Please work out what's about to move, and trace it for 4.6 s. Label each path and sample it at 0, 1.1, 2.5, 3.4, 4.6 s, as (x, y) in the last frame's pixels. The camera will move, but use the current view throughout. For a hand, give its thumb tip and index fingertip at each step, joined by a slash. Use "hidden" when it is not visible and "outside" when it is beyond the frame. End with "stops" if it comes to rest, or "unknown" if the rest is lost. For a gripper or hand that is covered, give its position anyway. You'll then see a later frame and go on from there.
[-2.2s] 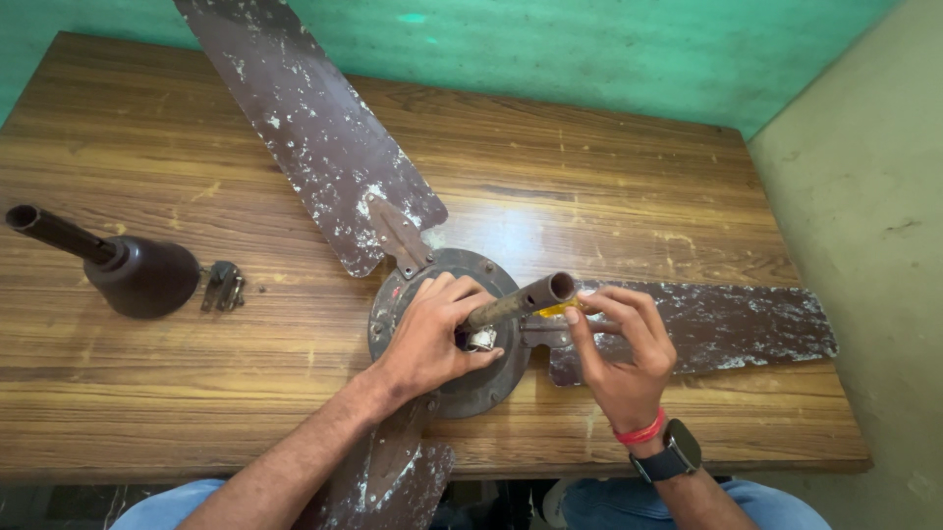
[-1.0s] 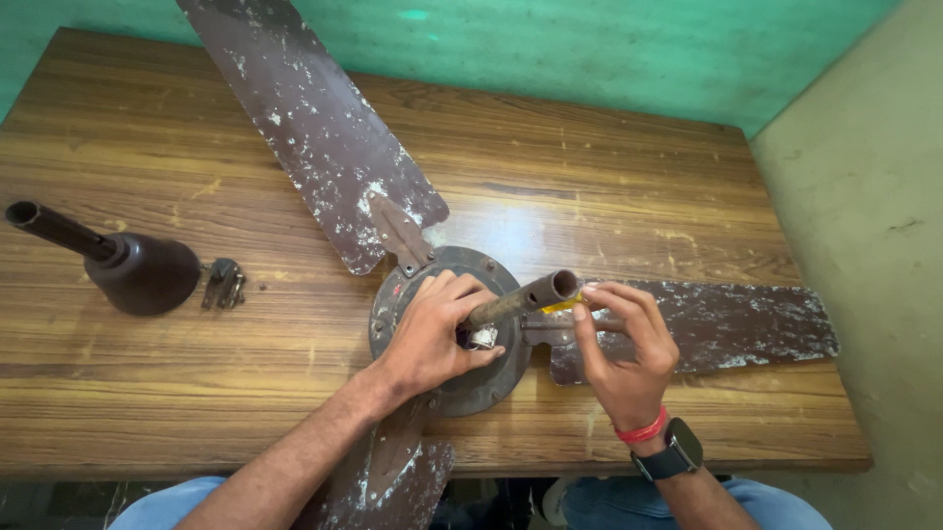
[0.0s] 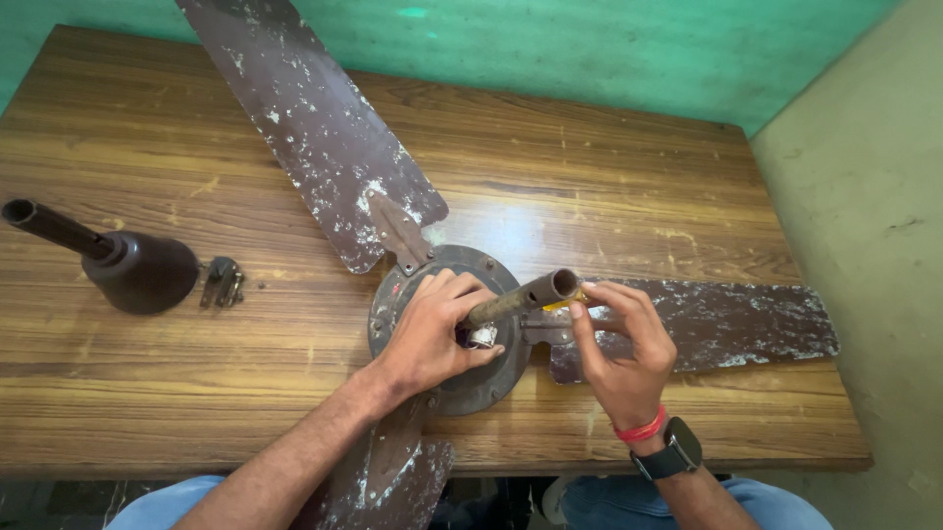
yellow-handled screwdriver: (558, 305) (561, 305) (581, 322) hidden (559, 321)
right hand: (576, 306)/(585, 283) (586, 301)/(584, 282) (559, 334)/(559, 324) (506, 437)/(507, 424) (566, 324)/(565, 299)

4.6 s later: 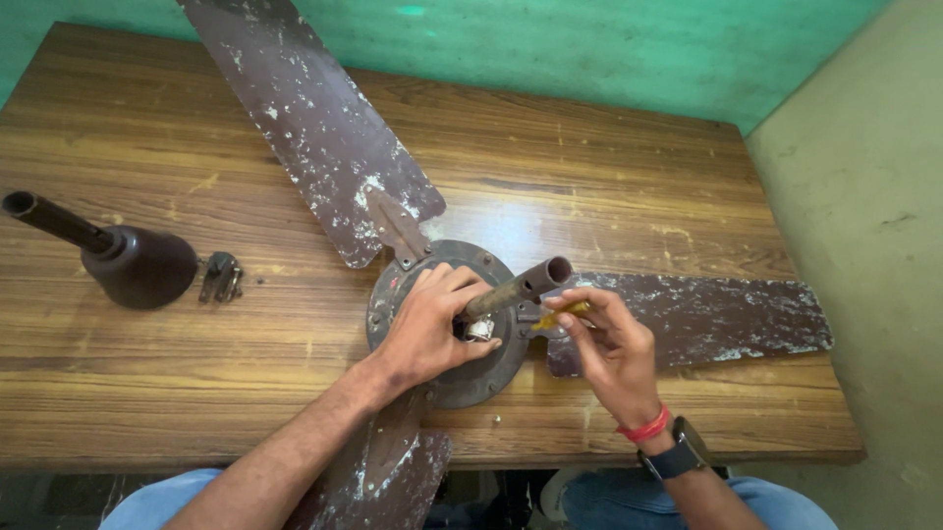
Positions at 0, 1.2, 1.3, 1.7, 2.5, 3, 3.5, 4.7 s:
right hand: (564, 318)/(564, 293) (555, 326)/(549, 300) (555, 327)/(548, 303) (552, 339)/(530, 323) (556, 328)/(560, 298) (565, 321)/(571, 299) (570, 316)/(572, 302) (572, 317)/(576, 302)

